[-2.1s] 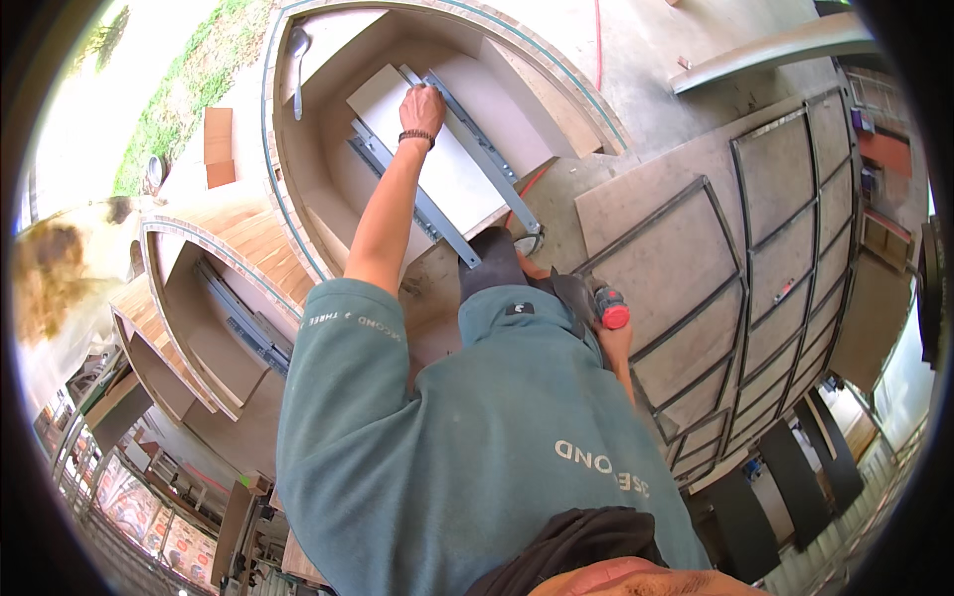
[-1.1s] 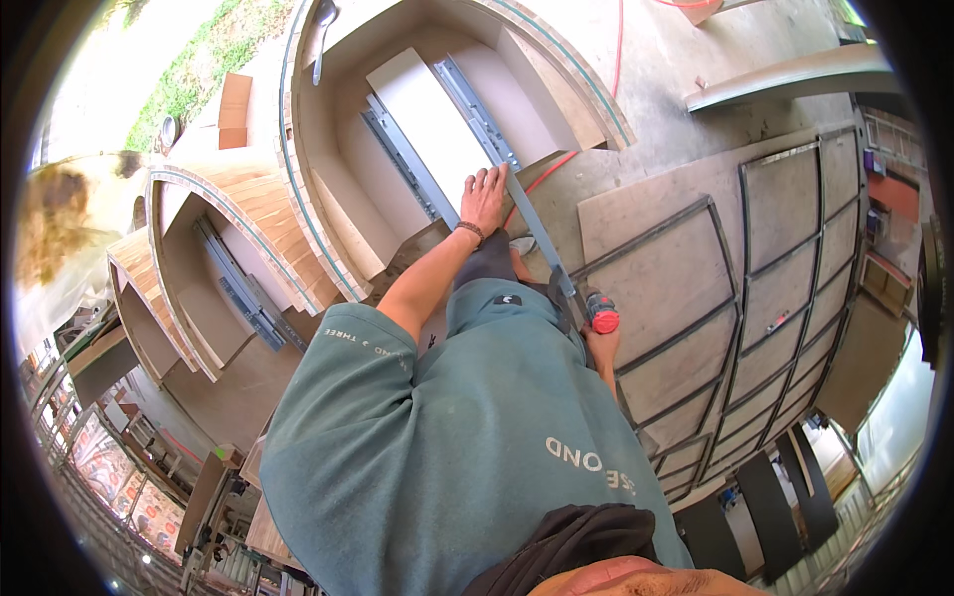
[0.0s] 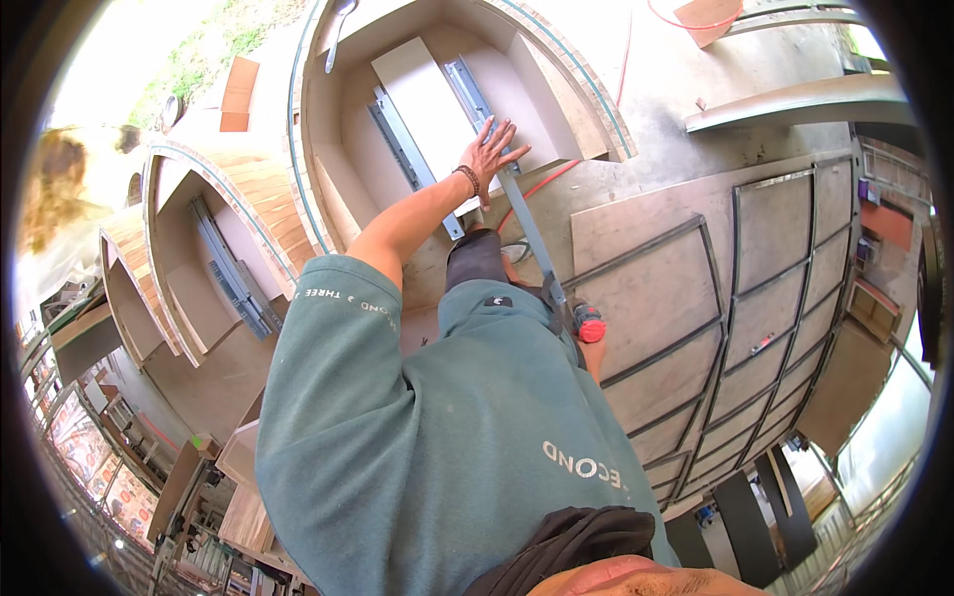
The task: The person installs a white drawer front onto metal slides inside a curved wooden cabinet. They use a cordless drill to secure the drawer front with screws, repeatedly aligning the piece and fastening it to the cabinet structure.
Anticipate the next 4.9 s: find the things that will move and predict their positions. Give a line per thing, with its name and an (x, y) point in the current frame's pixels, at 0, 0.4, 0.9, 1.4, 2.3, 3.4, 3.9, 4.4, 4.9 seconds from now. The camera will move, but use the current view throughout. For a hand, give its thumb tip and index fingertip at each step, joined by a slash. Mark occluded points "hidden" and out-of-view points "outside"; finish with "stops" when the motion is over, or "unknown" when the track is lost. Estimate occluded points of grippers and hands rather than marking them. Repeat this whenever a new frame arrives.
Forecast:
red and grey cordless drill: (587, 323) (586, 322) (585, 321) (586, 325) (597, 313) (505, 252) (477, 267) (461, 302) (454, 290)
white drawer front board: (431, 113) (430, 113) (434, 113) (444, 132) (441, 114) stops
left hand: (482, 207)/(528, 148) (483, 209)/(527, 148) (490, 204)/(491, 142) (444, 108)/(412, 78) (465, 162)/(449, 138) (441, 425)/(444, 423) (460, 394)/(459, 399) (463, 403)/(462, 403) (459, 421)/(458, 421)
right hand: (572, 331)/(589, 325) (569, 332)/(590, 323) (568, 332)/(589, 322) (570, 336)/(590, 326) (578, 329)/(594, 319) (521, 278)/(513, 261) (492, 293)/(479, 268) (473, 314)/(447, 285) (463, 304)/(441, 274)

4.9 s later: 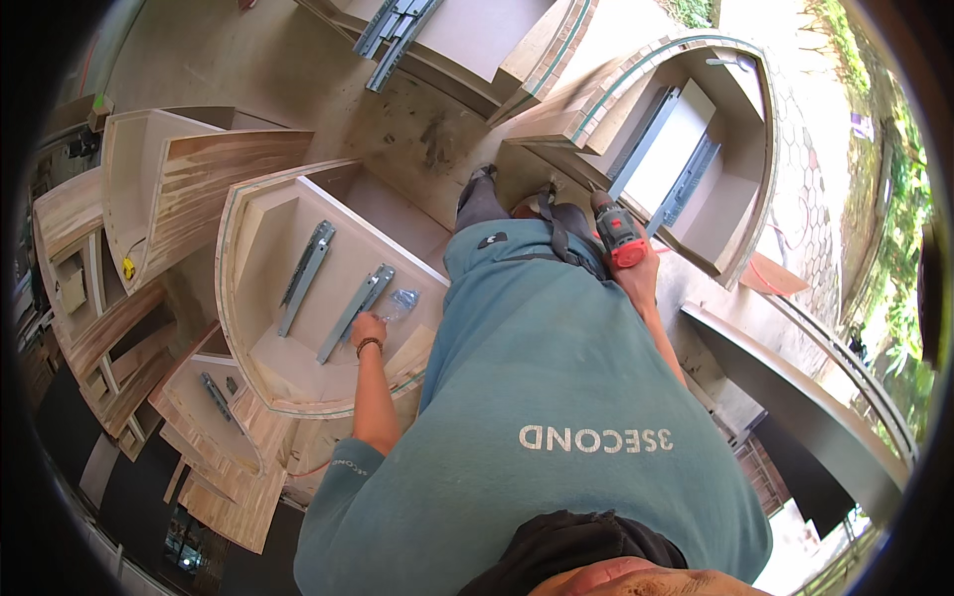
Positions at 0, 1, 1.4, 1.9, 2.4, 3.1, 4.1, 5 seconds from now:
red and grey cordless drill: (620, 235) (650, 281) (680, 273) (716, 253) (724, 221) (725, 172) (727, 164) (727, 181)
left hand: (383, 322)/(379, 321) (622, 167)/(625, 173) (674, 186)/(673, 192) (707, 184)/(706, 189) (709, 169)/(709, 173) (692, 146)/(693, 153) (708, 129)/(709, 138) (761, 147)/(756, 147)
right hand: (613, 250)/(625, 218) (631, 283)/(668, 255) (662, 269)/(699, 251) (702, 251)/(721, 241) (710, 215)/(716, 216) (712, 171)/(713, 173) (717, 167)/(716, 171) (723, 168)/(722, 167)

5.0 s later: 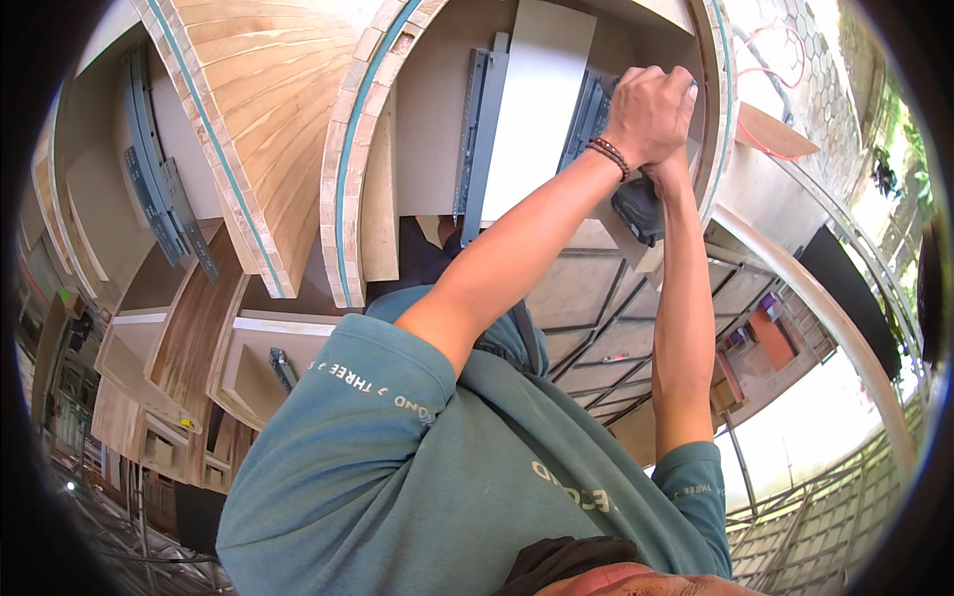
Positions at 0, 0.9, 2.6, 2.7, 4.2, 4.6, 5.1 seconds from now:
red and grey cordless drill: (638, 156) (635, 97) (642, 147) (625, 157) (550, 78) (548, 67) (558, 104)
white drawer front board: (537, 112) (532, 136) (516, 174) stops
left hand: (693, 94)/(684, 91) (564, 34)/(554, 31) (529, 117)/(532, 110) (531, 117)/(536, 109) (496, 114)/(465, 87) (498, 107)/(467, 82) (554, 58)/(564, 46)
right hand: (636, 119)/(636, 112) (624, 126)/(625, 121) (618, 170)/(620, 157) (599, 191)/(601, 174) (539, 116)/(542, 101) (539, 107)/(543, 91) (545, 72)/(556, 54)

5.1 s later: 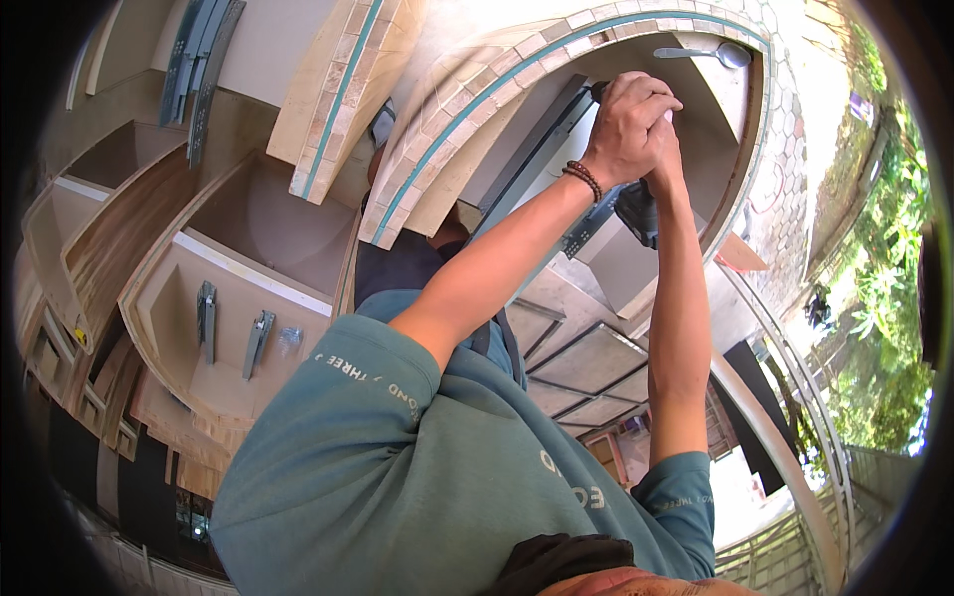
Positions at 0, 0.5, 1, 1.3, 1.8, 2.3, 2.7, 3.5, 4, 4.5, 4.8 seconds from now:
red and grey cordless drill: (632, 149) (631, 144) (631, 144) (627, 96) (627, 256) (552, 351) (533, 358) (483, 325) (500, 313) (521, 285) (555, 268)
white drawer front board: (563, 164) (563, 164) (563, 164) (563, 164) (546, 171) (557, 155) (555, 141) (662, 206) (735, 187) (555, 100) (136, 77)
left hand: (665, 115)/(675, 111) (663, 114)/(674, 108) (659, 116)/(668, 97) (556, 242)/(570, 220) (456, 262)/(497, 260) (478, 223)/(535, 217) (495, 235)/(546, 233) (648, 271)/(695, 265) (748, 278)/(788, 259) unknown
right hand: (625, 122)/(633, 113) (624, 117)/(631, 115) (619, 115)/(631, 110) (624, 133)/(625, 120) (601, 271)/(613, 258) (529, 357)/(538, 348) (510, 362)/(522, 355) (467, 336)/(479, 327) (482, 322)/(495, 312) (512, 296)/(525, 282) (543, 282)/(562, 264)

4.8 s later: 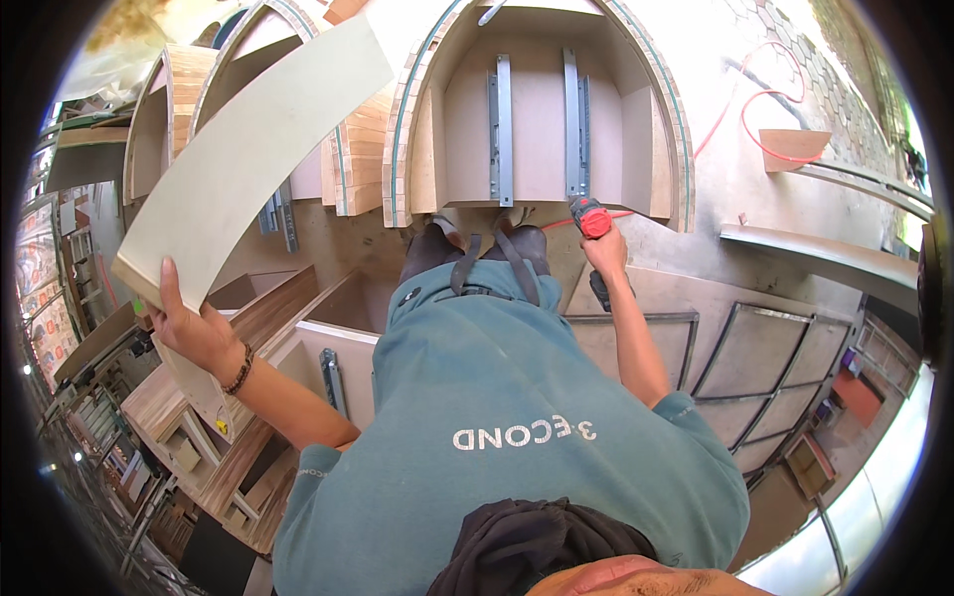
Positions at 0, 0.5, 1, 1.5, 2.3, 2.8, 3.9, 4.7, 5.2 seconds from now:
red and grey cordless drill: (590, 221) (541, 236) (533, 219) (530, 214) (511, 174) (352, 118) (266, 36) (245, 47) (245, 47)
white drawer front board: (238, 149) (213, 183) (202, 209) (213, 216) (249, 208) (220, 206) (202, 277) (317, 168) (376, 140)
left hand: (162, 264)/(153, 258) (172, 308)/(181, 296) (172, 321)/(182, 310) (189, 322)/(200, 310) (209, 277)/(214, 276) (173, 268)/(177, 266) (160, 325)/(163, 324) (255, 231)/(268, 223) (304, 226)/(263, 213)
right hand: (586, 237)/(597, 216) (536, 262)/(541, 252) (528, 240)/(533, 235) (524, 234)/(529, 231) (498, 196)/(512, 170) (360, 129)/(372, 102) (252, 4)/outside (278, 179)/(291, 175) (324, 170)/(341, 152)

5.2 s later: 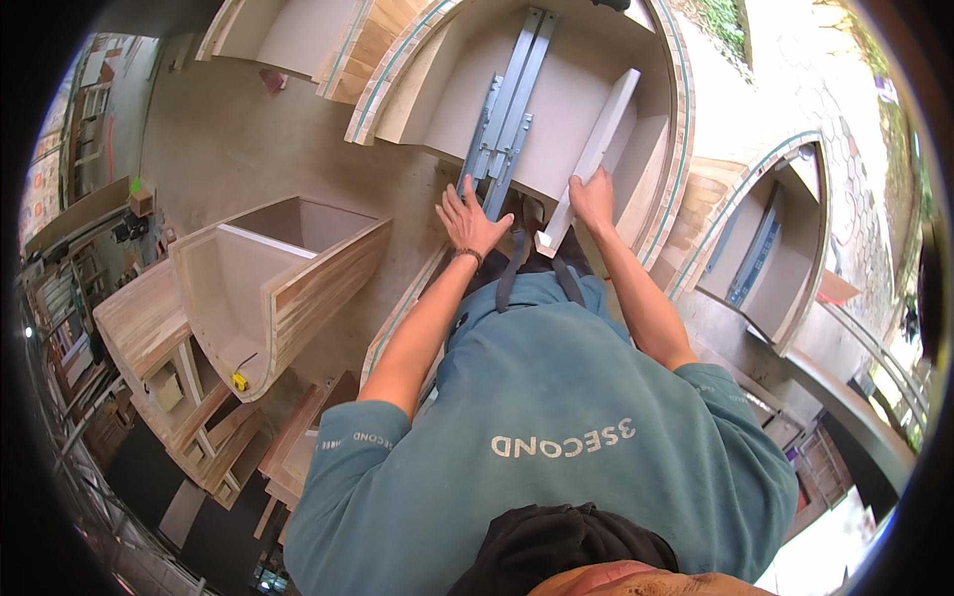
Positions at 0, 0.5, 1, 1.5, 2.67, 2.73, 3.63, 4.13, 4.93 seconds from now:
white drawer front board: (590, 156) (564, 146) (566, 145) (563, 156) (552, 122) (550, 118) (546, 114) (543, 114) (557, 111)
metal drawer slide: (516, 127) (512, 121) (516, 120) (514, 135) (543, 153) (540, 151) (552, 169) (551, 165) (522, 137)
left hand: (507, 215)/(462, 175) (482, 199)/(448, 156) (489, 198)/(454, 145) (488, 202)/(477, 195) (464, 167)/(468, 179) (464, 168)/(467, 179) (473, 182)/(467, 187) (461, 179)/(455, 183) (456, 160)/(467, 179)
right hand: (576, 178)/(594, 167) (525, 167)/(576, 141) (528, 170)/(589, 158) (539, 207)/(582, 201) (512, 178)/(526, 195) (514, 175)/(528, 192) (508, 173)/(524, 190) (503, 170)/(515, 186) (503, 123)/(495, 138)

